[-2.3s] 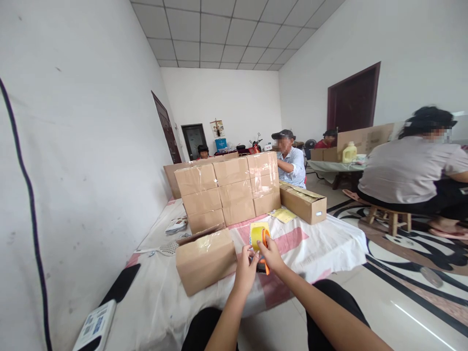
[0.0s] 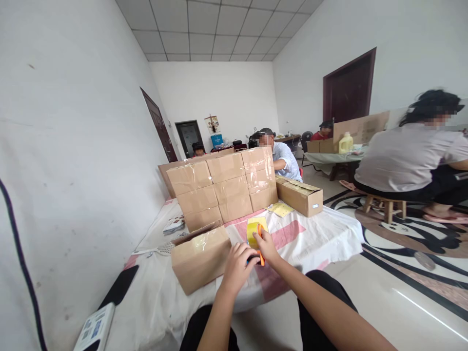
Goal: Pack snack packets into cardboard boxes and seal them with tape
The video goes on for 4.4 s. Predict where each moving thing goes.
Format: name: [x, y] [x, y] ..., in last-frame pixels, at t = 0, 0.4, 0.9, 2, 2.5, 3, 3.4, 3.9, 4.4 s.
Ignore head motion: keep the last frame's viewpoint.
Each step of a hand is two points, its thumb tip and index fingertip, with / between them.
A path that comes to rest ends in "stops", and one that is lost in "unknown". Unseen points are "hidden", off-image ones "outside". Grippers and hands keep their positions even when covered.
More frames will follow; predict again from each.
orange and blue tape dispenser with yellow roll: [254, 241] [255, 242] [255, 242] [257, 239] [260, 236] [261, 231] [262, 233] [262, 232] [262, 228]
left hand: [258, 257]/[257, 258] [259, 259]/[258, 263] [256, 255]/[256, 260] [253, 246]/[254, 264] [258, 249]/[253, 261] [256, 246]/[250, 259] [255, 247]/[252, 257] [257, 246]/[254, 257] [257, 255]/[251, 270]
right hand: [254, 232]/[257, 237] [253, 233]/[256, 239] [253, 233]/[256, 239] [256, 234]/[261, 240] [261, 228]/[265, 237] [264, 221]/[264, 231] [267, 222]/[267, 233] [266, 220]/[266, 231] [268, 216]/[266, 226]

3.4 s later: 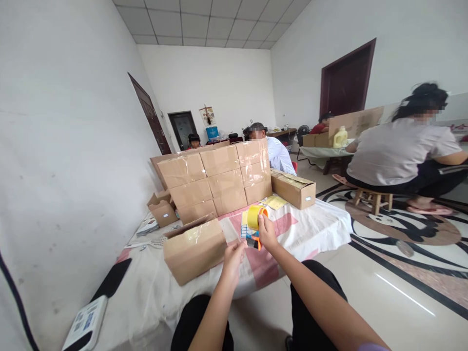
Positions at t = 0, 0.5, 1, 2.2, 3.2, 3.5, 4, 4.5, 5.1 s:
orange and blue tape dispenser with yellow roll: [255, 225] [255, 224] [256, 221] [252, 224] [242, 223] [252, 221] [260, 221] [258, 223] [259, 225]
strip of clear tape: hidden [249, 242] [251, 248] [247, 253] [234, 249] [246, 248] [257, 249] [256, 255] [254, 260]
left hand: [248, 238]/[245, 248] [250, 237]/[247, 248] [249, 246]/[244, 260] [246, 255]/[240, 272] [233, 251]/[230, 268] [246, 249]/[239, 265] [254, 254]/[250, 267] [253, 259]/[248, 274] [249, 270]/[248, 288]
right hand: [260, 214]/[260, 225] [260, 212]/[259, 223] [262, 208]/[260, 218] [247, 218]/[248, 219] [237, 214]/[238, 215] [246, 214]/[247, 214] [253, 215]/[257, 213] [251, 212]/[255, 213] [256, 210]/[256, 213]

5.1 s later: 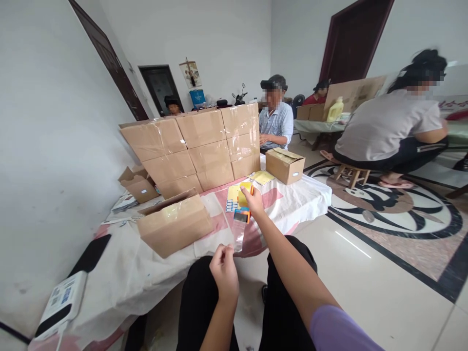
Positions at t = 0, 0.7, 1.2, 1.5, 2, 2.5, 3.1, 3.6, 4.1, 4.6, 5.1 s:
orange and blue tape dispenser with yellow roll: [244, 202] [254, 201] [247, 209] [245, 209] [244, 212] [251, 215] [251, 217] [250, 218] [247, 218] [248, 211] [250, 208]
strip of clear tape: [237, 236] [249, 237] [246, 235] [242, 237] [245, 240] [249, 241] [250, 241] [248, 244] [245, 241] [243, 239] [242, 236]
left hand: [231, 245]/[229, 262] [242, 247]/[244, 260] [246, 229]/[233, 221] [240, 235]/[236, 234] [244, 236]/[245, 246] [247, 237]/[248, 247] [247, 238]/[248, 246] [245, 240]/[247, 250] [243, 238]/[244, 249] [241, 237]/[242, 248] [244, 236]/[240, 249]
right hand: [242, 187]/[242, 189] [248, 193]/[252, 188] [240, 199]/[243, 194] [237, 200]/[241, 195] [239, 198]/[239, 199] [249, 195]/[246, 200] [250, 197]/[247, 203] [250, 196]/[247, 202] [244, 198]/[240, 207] [244, 195]/[243, 199] [245, 199]/[246, 201]

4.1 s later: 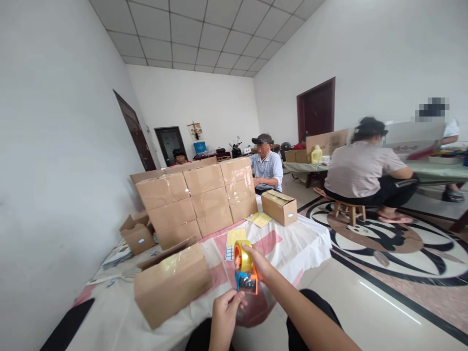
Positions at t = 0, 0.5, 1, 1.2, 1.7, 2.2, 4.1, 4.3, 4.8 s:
orange and blue tape dispenser with yellow roll: [245, 265] [246, 257] [248, 253] [247, 260] [249, 264] [252, 266] [249, 269] [254, 261] [265, 243]
strip of clear tape: [245, 294] [242, 292] [241, 288] [242, 293] [242, 294] [245, 295] [248, 299] [249, 301] [232, 299]
right hand: [241, 243]/[238, 254] [241, 240]/[240, 244] [242, 244]/[244, 246] [244, 240]/[243, 244] [247, 240]/[245, 247] [249, 242]/[249, 249] [245, 244]/[243, 254] unknown

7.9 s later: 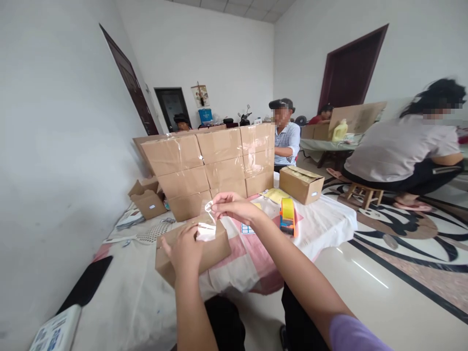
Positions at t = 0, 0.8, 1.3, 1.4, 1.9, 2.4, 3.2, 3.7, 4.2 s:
long cardboard box with taped top: [193, 249] [192, 247] [193, 248] [192, 248] [193, 248] [194, 246] [192, 247] [198, 232] [356, 202]
strip of clear tape: [207, 222] [202, 216] [196, 224] [197, 224] [201, 227] [204, 227] [195, 233] hidden hidden
left hand: [198, 228]/[201, 226] [195, 234]/[198, 222] [194, 231]/[190, 219] [197, 230]/[191, 219] [200, 234]/[197, 219] [203, 236]/[207, 230] [167, 245]/[149, 247] unknown
right hand: [211, 210]/[213, 207] [205, 212]/[207, 212] [200, 221]/[201, 221] [200, 221]/[201, 220] [200, 220]/[201, 221] [204, 215]/[212, 205] [240, 250]/[235, 219] [225, 255]/[230, 200] [357, 218]/[409, 206]

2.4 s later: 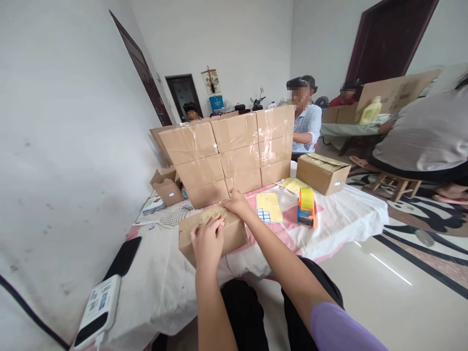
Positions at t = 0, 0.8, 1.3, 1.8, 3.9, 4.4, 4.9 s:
long cardboard box with taped top: [212, 232] [211, 234] [217, 220] [393, 193] hidden hidden [292, 176]
open cardboard box with white label: [167, 187] [167, 187] [167, 187] [167, 187] [162, 186] [159, 175] [199, 218]
strip of clear tape: [221, 214] [213, 220] hidden hidden hidden hidden hidden
left hand: [221, 223]/[225, 218] [188, 230]/[172, 231] unknown
right hand: [220, 203]/[228, 194] [257, 238]/[251, 208] [243, 243]/[246, 189] [393, 212]/outside [158, 194]/[154, 178] [159, 191]/[159, 183] [223, 195]/[215, 199]

